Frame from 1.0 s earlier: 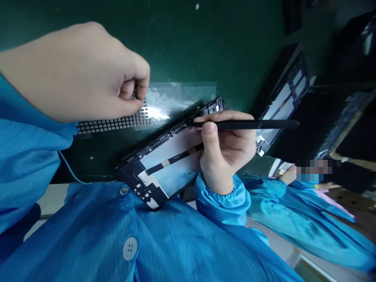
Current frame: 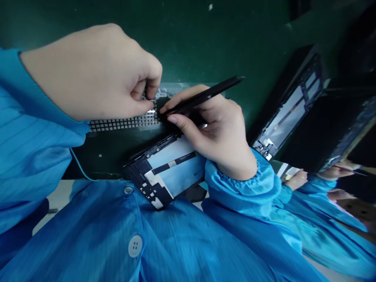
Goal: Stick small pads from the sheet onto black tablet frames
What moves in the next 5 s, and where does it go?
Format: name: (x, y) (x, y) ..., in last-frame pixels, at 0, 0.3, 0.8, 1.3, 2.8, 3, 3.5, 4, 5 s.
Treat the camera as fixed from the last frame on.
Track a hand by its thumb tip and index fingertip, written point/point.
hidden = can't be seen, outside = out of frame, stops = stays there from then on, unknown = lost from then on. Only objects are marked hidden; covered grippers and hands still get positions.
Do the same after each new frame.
black tweezers: (201, 97) (285, 107) (268, 123) (203, 101) (276, 202) hidden hidden hidden (209, 48)
clear sheet of small pads: (152, 112) (157, 108) (159, 108) (152, 111) (169, 110) (169, 110) (172, 116) (134, 100) (147, 112)
black tablet frame: (176, 163) (176, 163) (176, 163) (176, 163) (194, 152) (197, 163) outside outside outside
black tablet frame: hidden hidden hidden hidden hidden outside outside outside (181, 167)
left hand: (169, 97)/(137, 96) (174, 94)/(137, 96) (160, 101)/(137, 91) (143, 102)/(138, 96) (184, 177)/(161, 128) (192, 177)/(186, 136) (184, 133)/(189, 113) (196, 75)/(192, 48) (144, 95)/(146, 98)
right hand: (169, 115)/(164, 112) (232, 109)/(233, 105) (220, 122)/(223, 116) (166, 120)/(166, 113) (248, 187)/(244, 192) (192, 202)/(196, 190) outside unknown

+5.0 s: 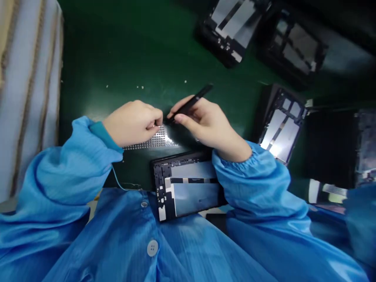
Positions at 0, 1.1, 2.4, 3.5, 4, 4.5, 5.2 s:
black tweezers: (189, 104) (207, 172) (216, 176) (202, 114) (251, 168) (228, 133) (197, 114)
clear sheet of small pads: (160, 137) (166, 132) (167, 136) (163, 138) (165, 136) (167, 135) (164, 138)
right hand: (173, 119)/(172, 113) (184, 169)/(186, 162) (194, 172)/(198, 166) (182, 128)/(185, 124) (225, 159)/(229, 156) (195, 141)/(198, 135) (177, 129)/(182, 125)

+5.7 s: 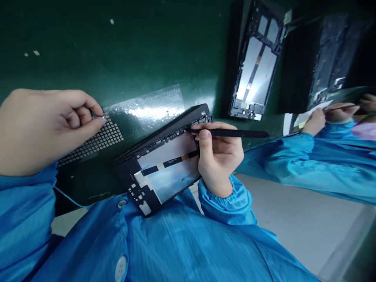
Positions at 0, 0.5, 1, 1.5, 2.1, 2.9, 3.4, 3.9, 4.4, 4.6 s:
black tweezers: (229, 133) (204, 103) (127, 96) (268, 162) (245, 175) outside outside hidden (116, 86) (116, 81)
clear sheet of small pads: (115, 133) (115, 133) (115, 134) (107, 115) (107, 115) (102, 135) (96, 115) (96, 115) (106, 129) (106, 128)
black tablet frame: (169, 162) (169, 162) (169, 162) (170, 156) (169, 153) outside outside stops
black tablet frame: hidden hidden hidden hidden hidden hidden hidden (177, 143) (140, 169) (140, 169)
right hand: (201, 130)/(203, 125) (161, 124)/(160, 117) (109, 121)/(106, 119) (242, 160)/(240, 159) (222, 170)/(225, 168) outside unknown

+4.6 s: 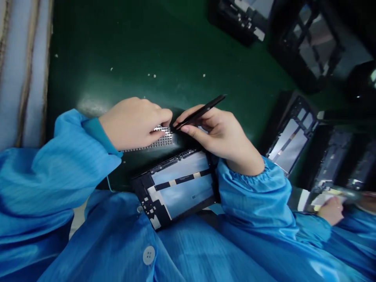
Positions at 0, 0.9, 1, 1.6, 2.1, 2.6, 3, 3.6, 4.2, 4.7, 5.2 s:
black tweezers: (200, 113) (193, 183) (192, 185) (205, 119) (208, 170) (200, 189) (203, 123) (258, 148) (249, 161) (205, 123) (253, 129)
left hand: (158, 130)/(158, 128) (161, 128)/(162, 126) (161, 129)/(161, 127) (162, 130)/(162, 127) (161, 129)/(162, 126) (159, 127)/(162, 125) (161, 127)/(163, 128) (168, 129)/(161, 129) (174, 130)/(161, 124) (168, 130)/(159, 128) (175, 128)/(160, 126)
right hand: (177, 130)/(175, 124) (167, 181)/(168, 174) (166, 183)/(167, 175) (178, 135)/(178, 128) (184, 167)/(186, 163) (173, 177)/(174, 171) (180, 137)/(180, 131) (220, 144)/(222, 142) (204, 153)/(207, 147) (180, 141)/(181, 134) (208, 138)/(210, 136)

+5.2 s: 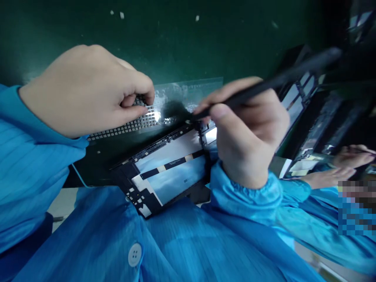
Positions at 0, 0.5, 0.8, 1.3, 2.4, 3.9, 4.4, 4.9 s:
black tweezers: (264, 86) (251, 130) (195, 96) (203, 91) (266, 197) hidden hidden (192, 57)
clear sheet of small pads: (154, 110) (152, 109) (152, 113) (149, 117) (153, 108) (153, 108) (157, 110) (158, 117)
black tablet frame: hidden hidden hidden hidden hidden outside (177, 166) (177, 166)
right hand: (199, 109)/(201, 106) (205, 130)/(208, 124) (161, 125)/(167, 118) (168, 121)/(174, 111) (233, 182)/(239, 183) unknown

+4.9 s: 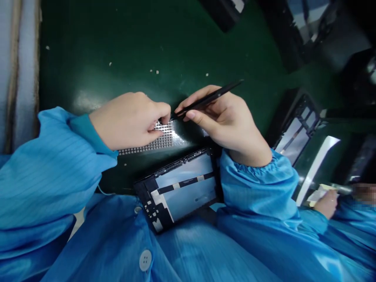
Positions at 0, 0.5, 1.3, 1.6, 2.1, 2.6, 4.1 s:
black tweezers: (207, 99) (231, 153) (221, 107) (206, 100) (231, 163) (207, 193) (247, 170)
left hand: (155, 130)/(160, 129) (161, 129)/(160, 125) (160, 126)/(160, 128) (169, 126)/(159, 126) (160, 126)/(163, 123) (171, 127)/(163, 125) (170, 131)/(162, 120)
right hand: (182, 120)/(181, 109) (202, 154)/(204, 146) (185, 131)/(188, 122) (180, 123)/(179, 114) (205, 156)/(207, 150) (180, 181)/(186, 173) (216, 163)/(224, 157)

